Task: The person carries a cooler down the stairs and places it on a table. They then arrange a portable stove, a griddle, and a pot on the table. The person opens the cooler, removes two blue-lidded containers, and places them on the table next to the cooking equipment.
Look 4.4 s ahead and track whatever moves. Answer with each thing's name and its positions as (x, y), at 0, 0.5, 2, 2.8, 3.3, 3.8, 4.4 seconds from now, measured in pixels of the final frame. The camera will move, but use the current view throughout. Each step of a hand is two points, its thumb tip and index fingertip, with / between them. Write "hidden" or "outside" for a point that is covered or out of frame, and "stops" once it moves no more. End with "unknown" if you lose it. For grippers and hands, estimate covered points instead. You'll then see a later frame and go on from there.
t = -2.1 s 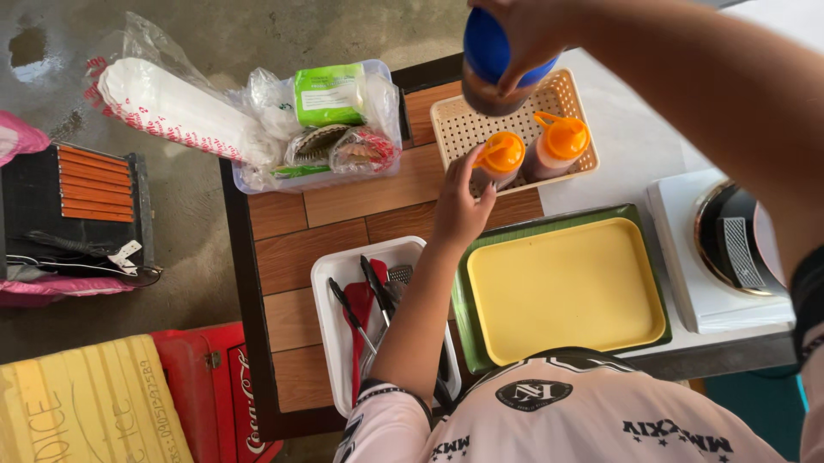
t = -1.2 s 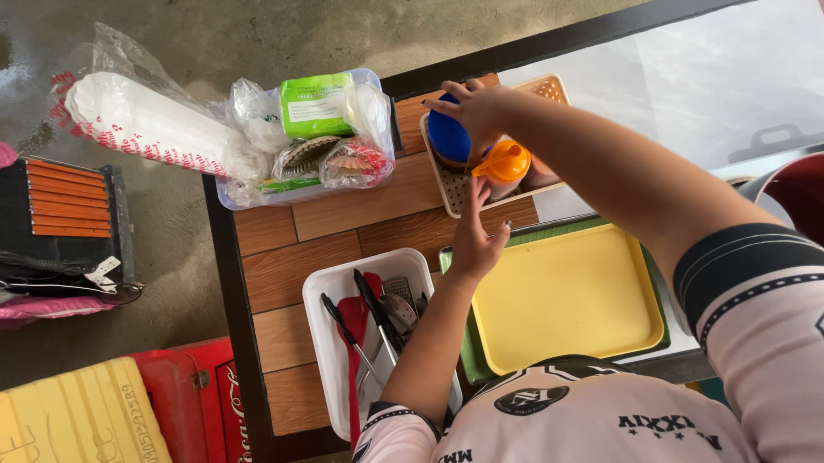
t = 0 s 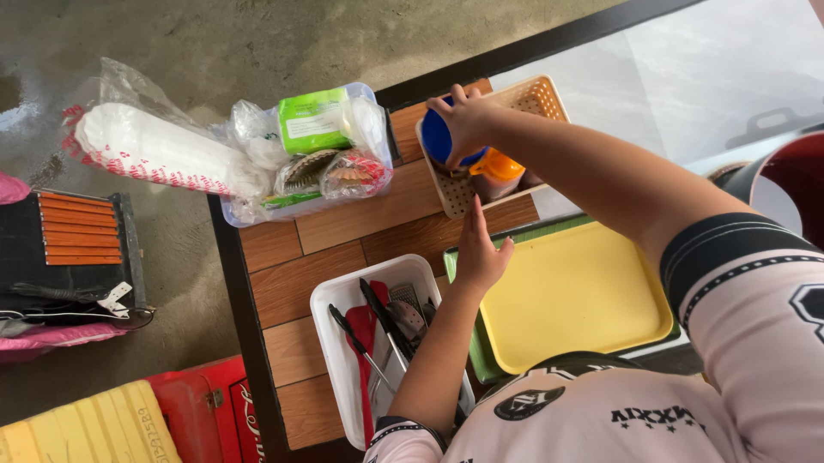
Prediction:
blue-lidded jar with dark contents: (448, 139) (463, 131) stops
blue-lidded mayonnaise jar: hidden hidden outside outside hidden hidden (519, 58)
left hand: (510, 239)/(474, 197) (505, 260)/(460, 221) (817, 361)/outside (741, 307)/(745, 247) (649, 290)/(642, 236) (640, 289)/(629, 237) (435, 335)/(410, 302)
right hand: (452, 170)/(428, 100) (685, 226)/(682, 200) outside outside unknown

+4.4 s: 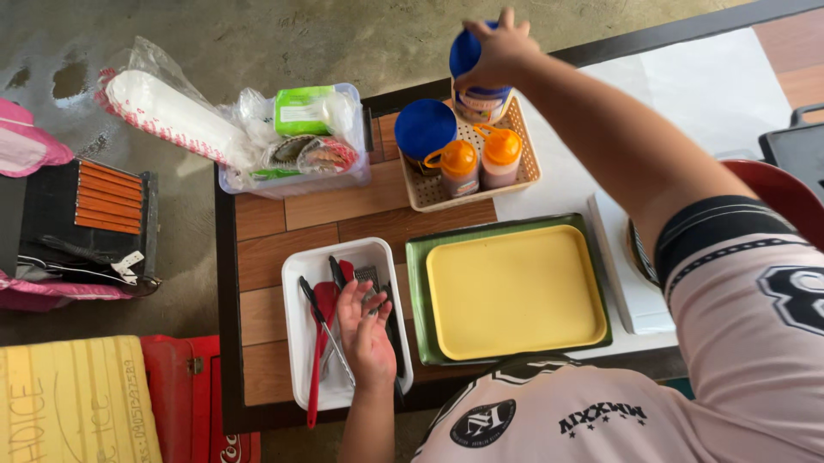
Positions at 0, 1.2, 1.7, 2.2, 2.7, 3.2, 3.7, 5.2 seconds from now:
blue-lidded mayonnaise jar: (482, 75) (490, 119) stops
left hand: (371, 313)/(356, 282) (408, 196)/(398, 167) (425, 178)/(442, 118) (420, 173)/(462, 112) (426, 174)/(440, 110) (429, 182)/(399, 130) (449, 159)/(455, 149) (457, 161)/(454, 150)
right hand: (462, 92)/(469, 22) (506, 127)/(486, 79) (521, 153)/(483, 96) (520, 153)/(490, 95) (519, 152)/(493, 95) (533, 151)/(542, 122) (506, 164)/(501, 150) (499, 173)/(501, 133)

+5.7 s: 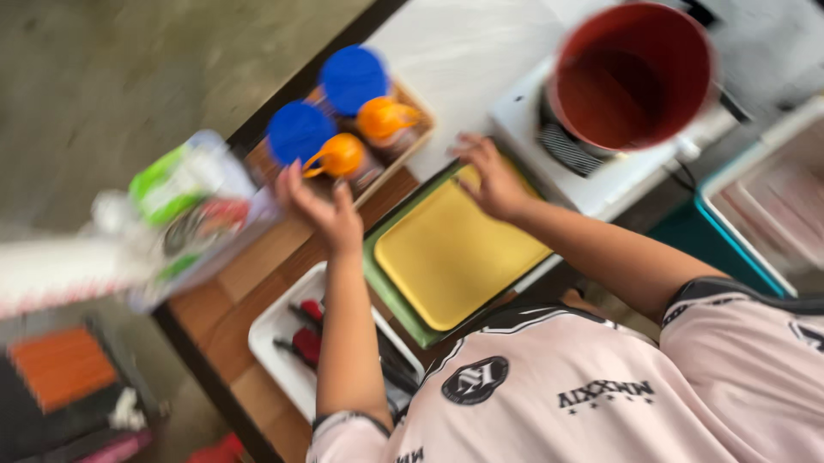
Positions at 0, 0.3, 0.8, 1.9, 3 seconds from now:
left hand: (342, 179)/(295, 164) (417, 209)/(369, 173) (703, 203)/(716, 166) (649, 306)/(664, 259) (591, 204)/(627, 144)
right hand: (457, 181)/(451, 149) (570, 253)/(559, 246) outside unknown

